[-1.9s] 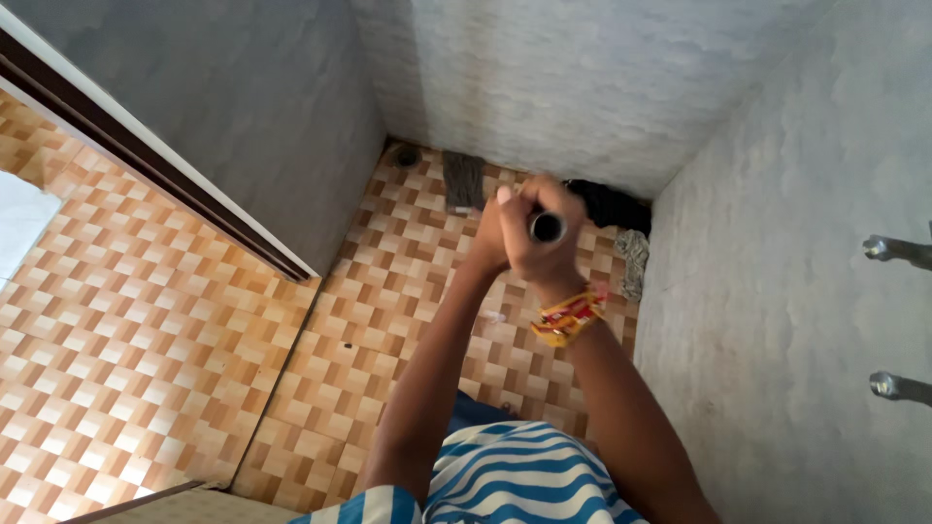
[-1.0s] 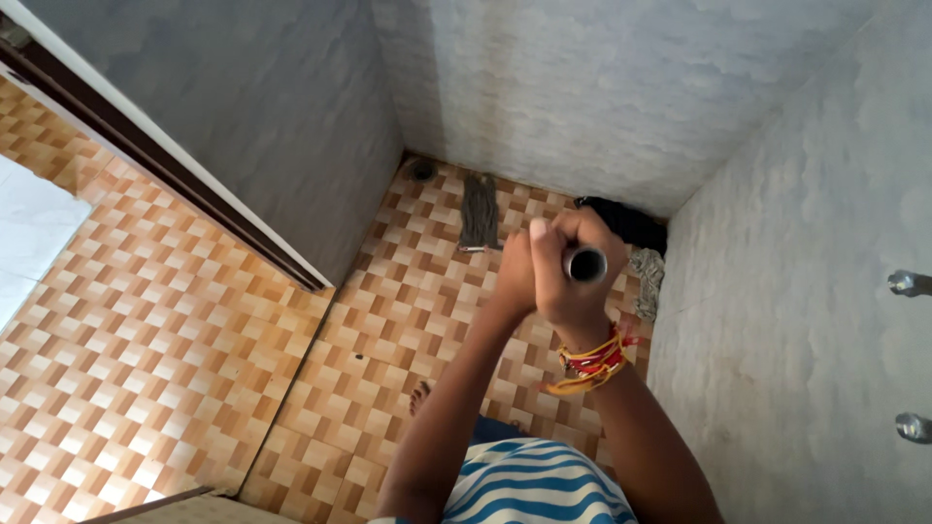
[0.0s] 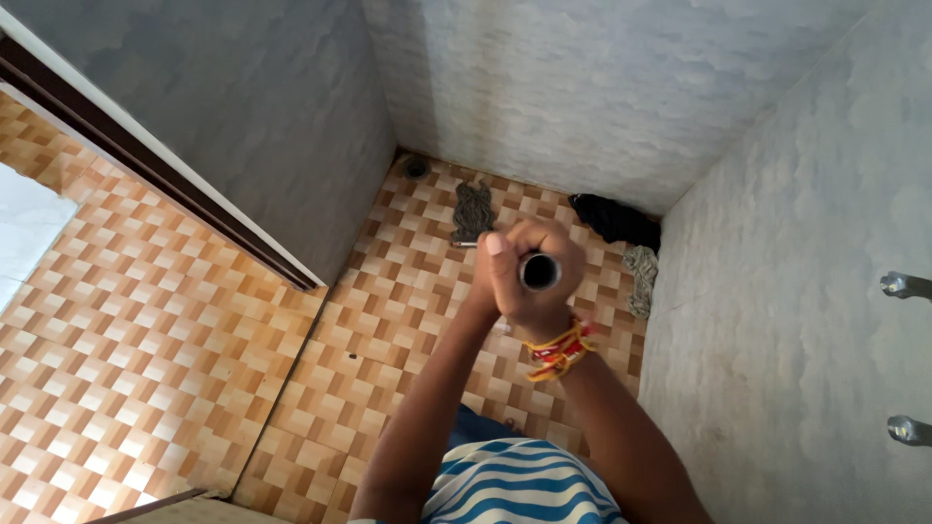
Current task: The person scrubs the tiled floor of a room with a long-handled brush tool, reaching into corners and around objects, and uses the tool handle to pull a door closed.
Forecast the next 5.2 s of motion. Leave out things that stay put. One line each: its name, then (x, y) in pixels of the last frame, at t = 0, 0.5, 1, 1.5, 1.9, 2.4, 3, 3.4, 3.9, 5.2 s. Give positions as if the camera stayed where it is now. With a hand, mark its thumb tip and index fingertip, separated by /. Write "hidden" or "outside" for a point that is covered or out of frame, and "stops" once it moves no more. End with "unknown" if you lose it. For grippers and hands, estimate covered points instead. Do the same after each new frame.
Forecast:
grey string mop with metal handle: (478, 237) (490, 231) (495, 233) (485, 240) (496, 224) (478, 237) (489, 226) (495, 224) (476, 245) (492, 221)
left hand: (537, 244)/(532, 251) (536, 259)/(530, 254) (524, 270)/(523, 270) (541, 264)/(531, 264) (527, 257)/(524, 256) (518, 233)/(530, 246) (544, 257)/(530, 254) (539, 251)/(532, 251) (546, 241)/(536, 238) (543, 239)/(532, 236)
right hand: (497, 239)/(516, 253) (505, 250)/(520, 268) (496, 269)/(509, 283) (508, 244)/(526, 265) (502, 257)/(514, 268) (499, 234)/(516, 252) (510, 243)/(524, 258) (514, 242)/(525, 258) (510, 213)/(528, 236) (515, 235)/(525, 247)

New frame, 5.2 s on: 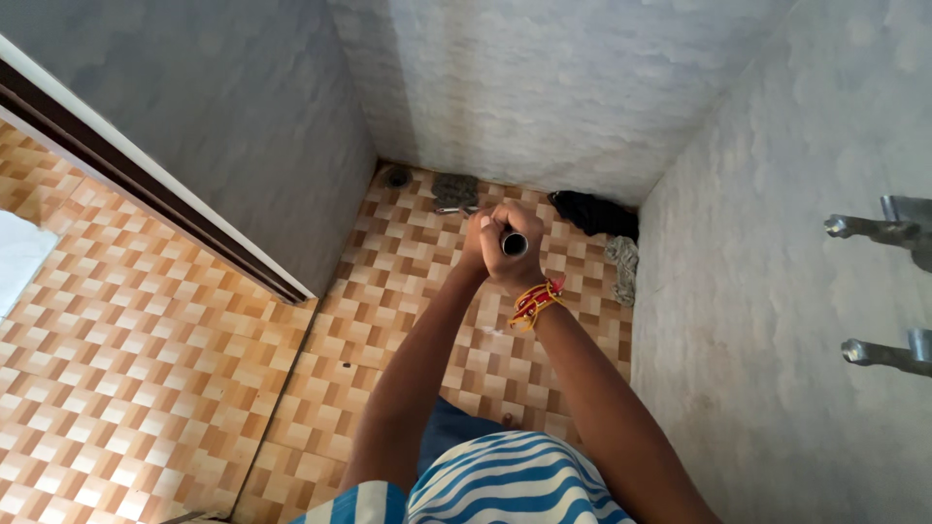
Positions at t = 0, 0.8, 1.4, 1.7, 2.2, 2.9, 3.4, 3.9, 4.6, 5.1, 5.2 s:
left hand: (517, 227)/(507, 226) (517, 228)/(511, 229) (524, 232)/(517, 234) (513, 233)/(506, 231) (512, 230)/(504, 231) (525, 234)/(512, 239) (525, 210)/(515, 208) (500, 227)/(498, 226) (507, 218)/(495, 223) (520, 223)/(509, 223) (520, 224)/(511, 225)
right hand: (486, 217)/(497, 228) (492, 214)/(504, 228) (495, 208)/(509, 225) (485, 219)/(496, 231) (484, 211)/(497, 224) (494, 200)/(510, 215) (495, 178)/(508, 195) (474, 213)/(485, 225) (480, 190)/(494, 207) (488, 190)/(503, 210) (489, 188)/(502, 208)

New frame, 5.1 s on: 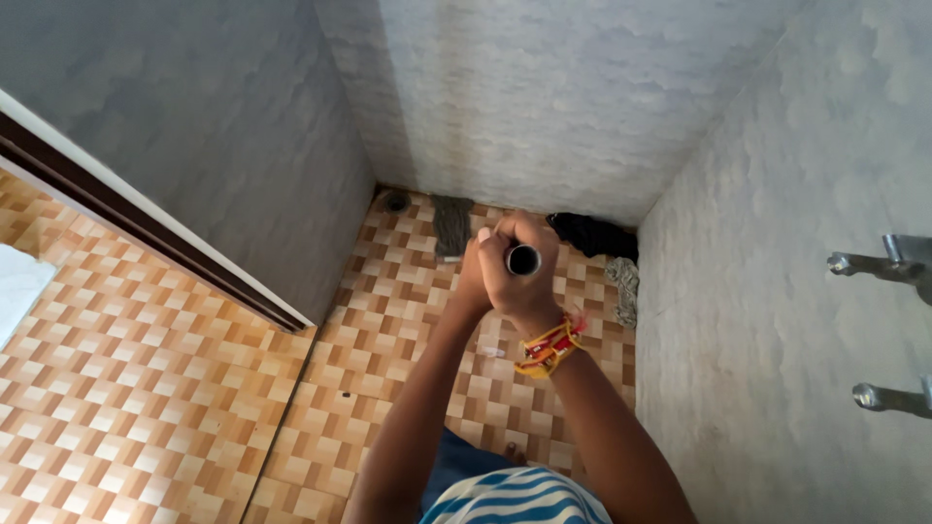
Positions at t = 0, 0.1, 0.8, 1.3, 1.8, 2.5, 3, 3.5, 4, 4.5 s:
grey string mop with metal handle: (457, 253) (457, 256) (458, 256) (471, 233) (465, 241) (468, 252) (458, 254) (450, 237) (460, 245) (449, 258)
left hand: (520, 256)/(509, 256) (520, 257)/(511, 258) (539, 263)/(527, 255) (519, 266)/(513, 262) (499, 271)/(493, 273) (522, 278)/(512, 279) (498, 280)/(494, 282) (484, 262)/(485, 262) (516, 270)/(509, 270) (510, 284)/(499, 284)
right hand: (488, 234)/(503, 253) (488, 234)/(502, 253) (503, 232)/(516, 248) (493, 261)/(503, 269) (474, 260)/(489, 272) (492, 266)/(507, 279) (465, 278)/(484, 295) (455, 269)/(465, 276) (486, 268)/(495, 280) (473, 276)/(489, 292)

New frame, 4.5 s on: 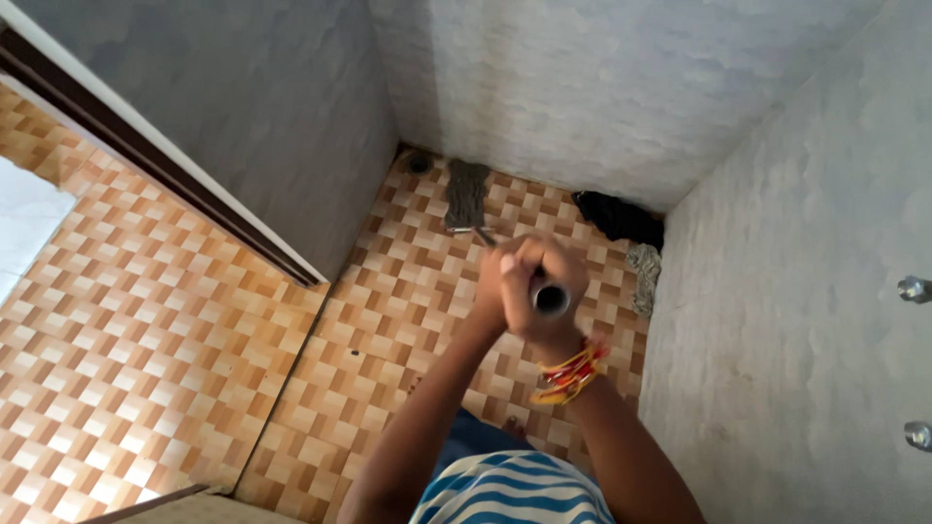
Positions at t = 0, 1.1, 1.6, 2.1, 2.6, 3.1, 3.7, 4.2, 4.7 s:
grey string mop with metal handle: (485, 237) (435, 245) (408, 180) (441, 195) (460, 310) (400, 355) (407, 407) (458, 449) (457, 426)
left hand: (543, 269)/(531, 267) (535, 259)/(519, 251) (487, 156)/(475, 147) (506, 148)/(486, 155) (481, 257)/(478, 280) (427, 264)/(417, 285) (403, 325)/(390, 337) (443, 348)/(419, 350) (439, 320)/(441, 349)
right hand: (513, 262)/(528, 280) (512, 270)/(526, 273) (448, 138)/(464, 144) (534, 129)/(539, 131) (576, 291)/(575, 278) (464, 267)/(483, 261) (438, 363)/(456, 345) (490, 437)/(498, 406) (505, 362)/(517, 334)

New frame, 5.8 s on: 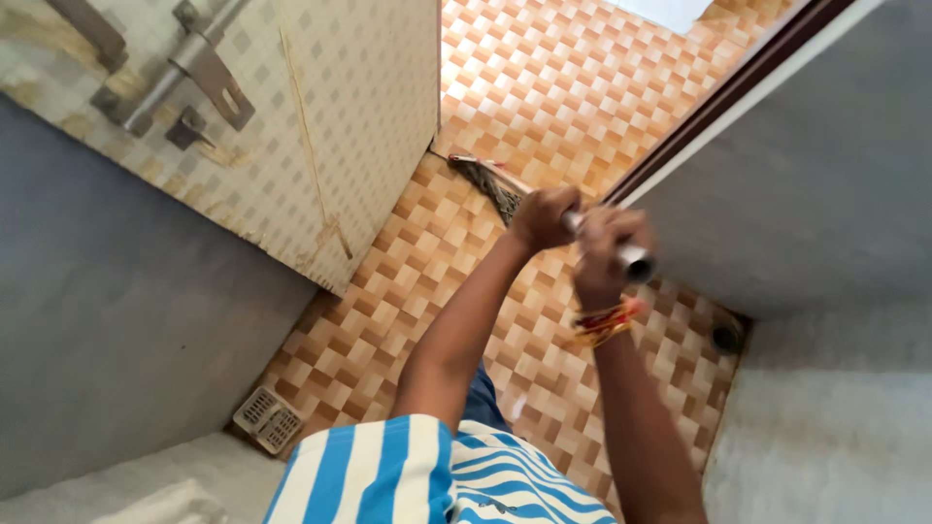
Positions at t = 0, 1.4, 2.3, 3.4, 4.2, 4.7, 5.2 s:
grey string mop with metal handle: (514, 182) (618, 293) (590, 252) (590, 285) (507, 135) (509, 204) (520, 259)
left hand: (592, 209)/(575, 207) (661, 344)/(640, 340) (600, 293)/(585, 290) (591, 316)/(572, 307) (531, 186)/(514, 191) (530, 254)/(516, 248) (549, 304)/(530, 298)
right hand: (601, 218)/(609, 234) (668, 387)/(675, 406) (564, 329)/(576, 342) (524, 369)/(540, 382) (513, 205)/(533, 214) (511, 300)/(531, 304) (537, 370)/(556, 380)

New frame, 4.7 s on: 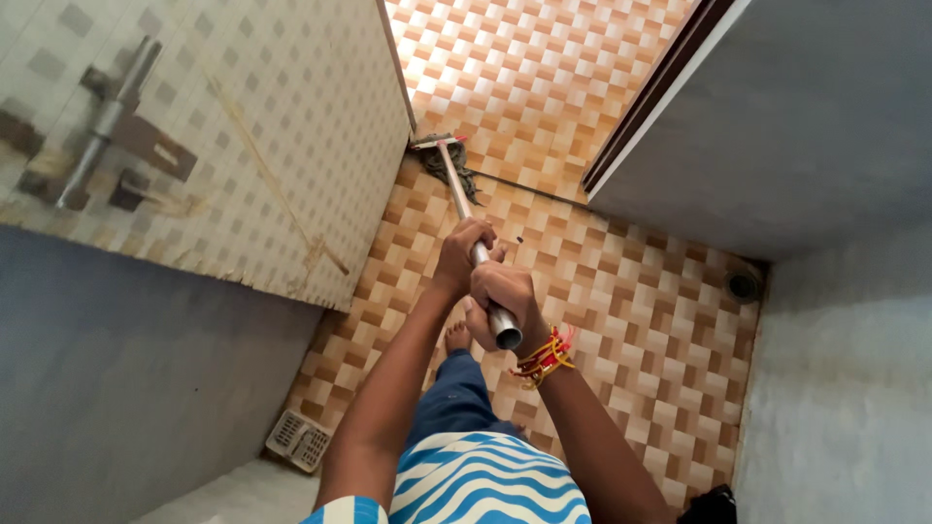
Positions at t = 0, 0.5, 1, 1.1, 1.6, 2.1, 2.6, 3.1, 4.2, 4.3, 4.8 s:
grey string mop with metal handle: (463, 202) (484, 256) (528, 289) (550, 294) (655, 352) (697, 440) (677, 358) (641, 351) (584, 331) (593, 337) (711, 325)
left hand: (502, 245)/(487, 242) (531, 293)/(512, 289) (579, 332)/(559, 328) (599, 341)/(579, 335) (681, 421)/(661, 403) outside/(703, 502) (675, 408)/(659, 397) (637, 386)/(622, 382) (582, 438)/(590, 417) (589, 448)/(599, 425) (637, 412)/(655, 408)
right hand: (474, 302)/(493, 304) (509, 369)/(528, 376) (572, 432)/(588, 447) (592, 441)/(611, 459) (701, 522)/outside outside (652, 475)/(663, 496) (578, 464)/(591, 485) (548, 367)/(544, 390) (569, 385)/(563, 408) (659, 369)/(642, 380)

